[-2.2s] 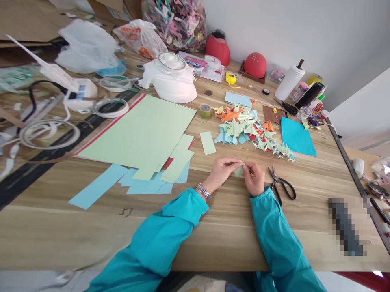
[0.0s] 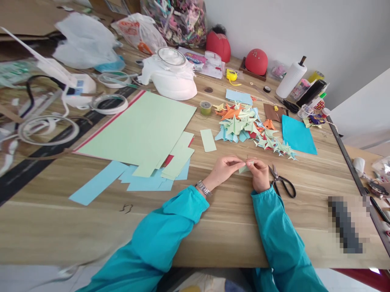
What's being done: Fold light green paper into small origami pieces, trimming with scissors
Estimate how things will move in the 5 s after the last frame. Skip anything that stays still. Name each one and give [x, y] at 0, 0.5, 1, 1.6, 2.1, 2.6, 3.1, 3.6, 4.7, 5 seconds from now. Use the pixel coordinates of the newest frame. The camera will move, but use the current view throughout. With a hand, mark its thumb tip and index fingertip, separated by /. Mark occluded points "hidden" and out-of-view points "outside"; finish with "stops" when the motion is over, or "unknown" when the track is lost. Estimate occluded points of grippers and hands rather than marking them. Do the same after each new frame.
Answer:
small light green folded paper: [243, 169] [244, 169] [245, 168] [247, 165] [248, 159] [245, 157] stops
left hand: [246, 164]/[246, 165] [244, 163]/[245, 167] [249, 171]/[245, 172] [248, 171]/[247, 163] [240, 156]/[243, 148] [244, 166]/[245, 158] [245, 165]/[243, 157] [244, 161]/[243, 155] [243, 165]/[243, 159] [243, 164]/[242, 162]
right hand: [246, 163]/[246, 164] [245, 163]/[246, 165] [247, 162]/[248, 165] [255, 158]/[252, 167] [254, 157]/[249, 162] [256, 157]/[251, 167] [253, 159]/[249, 166] [252, 159]/[247, 165] [248, 163]/[248, 160] [246, 164]/[248, 160]

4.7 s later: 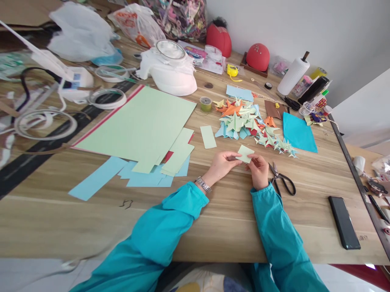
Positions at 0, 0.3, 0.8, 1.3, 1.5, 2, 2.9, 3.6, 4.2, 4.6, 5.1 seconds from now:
left hand: [243, 162]/[243, 156] [243, 161]/[242, 159] [243, 161]/[243, 152] [241, 160]/[241, 156] [240, 159]/[242, 156] [245, 161]/[245, 161] [245, 158]/[244, 158] [247, 162]/[245, 161] [248, 164]/[246, 163] [248, 166]/[245, 167] [249, 167]/[246, 169]

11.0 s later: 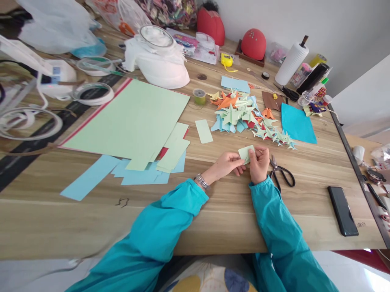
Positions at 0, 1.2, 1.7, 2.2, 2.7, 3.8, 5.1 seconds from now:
right hand: [250, 150]/[255, 150] [249, 150]/[254, 141] [244, 153]/[247, 162] [248, 151]/[247, 162] [241, 155]/[245, 163] [244, 153]/[243, 166] [244, 153]/[243, 166]

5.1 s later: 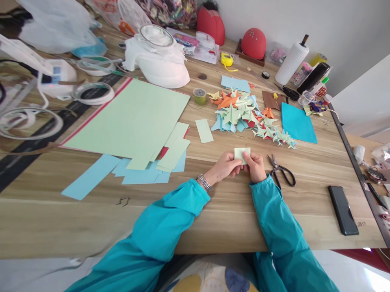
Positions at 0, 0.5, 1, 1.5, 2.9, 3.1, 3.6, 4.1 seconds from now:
left hand: [242, 163]/[241, 170] [241, 162]/[240, 169] [243, 161]/[240, 169] [243, 161]/[241, 169] [245, 155]/[242, 163] [241, 149]/[238, 156] [239, 146]/[233, 157] [242, 151]/[235, 158]
right hand: [245, 152]/[243, 165] [243, 154]/[244, 165] [248, 150]/[244, 166] [253, 147]/[248, 165] [250, 149]/[248, 157] [245, 154]/[245, 163] [235, 161]/[235, 167] [234, 161]/[235, 167]

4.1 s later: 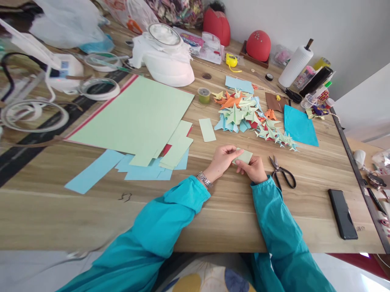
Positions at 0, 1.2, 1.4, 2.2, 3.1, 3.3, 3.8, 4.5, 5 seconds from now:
left hand: [244, 151]/[237, 158] [242, 148]/[244, 147] [241, 148]/[245, 147] [242, 149]/[242, 148] [242, 152]/[242, 151] [242, 150]/[241, 151] [242, 152]/[243, 148] [239, 154]/[243, 156] [243, 151]/[242, 149]
right hand: [236, 161]/[236, 167] [254, 149]/[246, 158] [253, 149]/[245, 161] [244, 154]/[243, 154] [243, 154]/[246, 154] [242, 155]/[246, 151] [246, 154]/[247, 152] [244, 155]/[243, 158] [245, 154]/[249, 151]

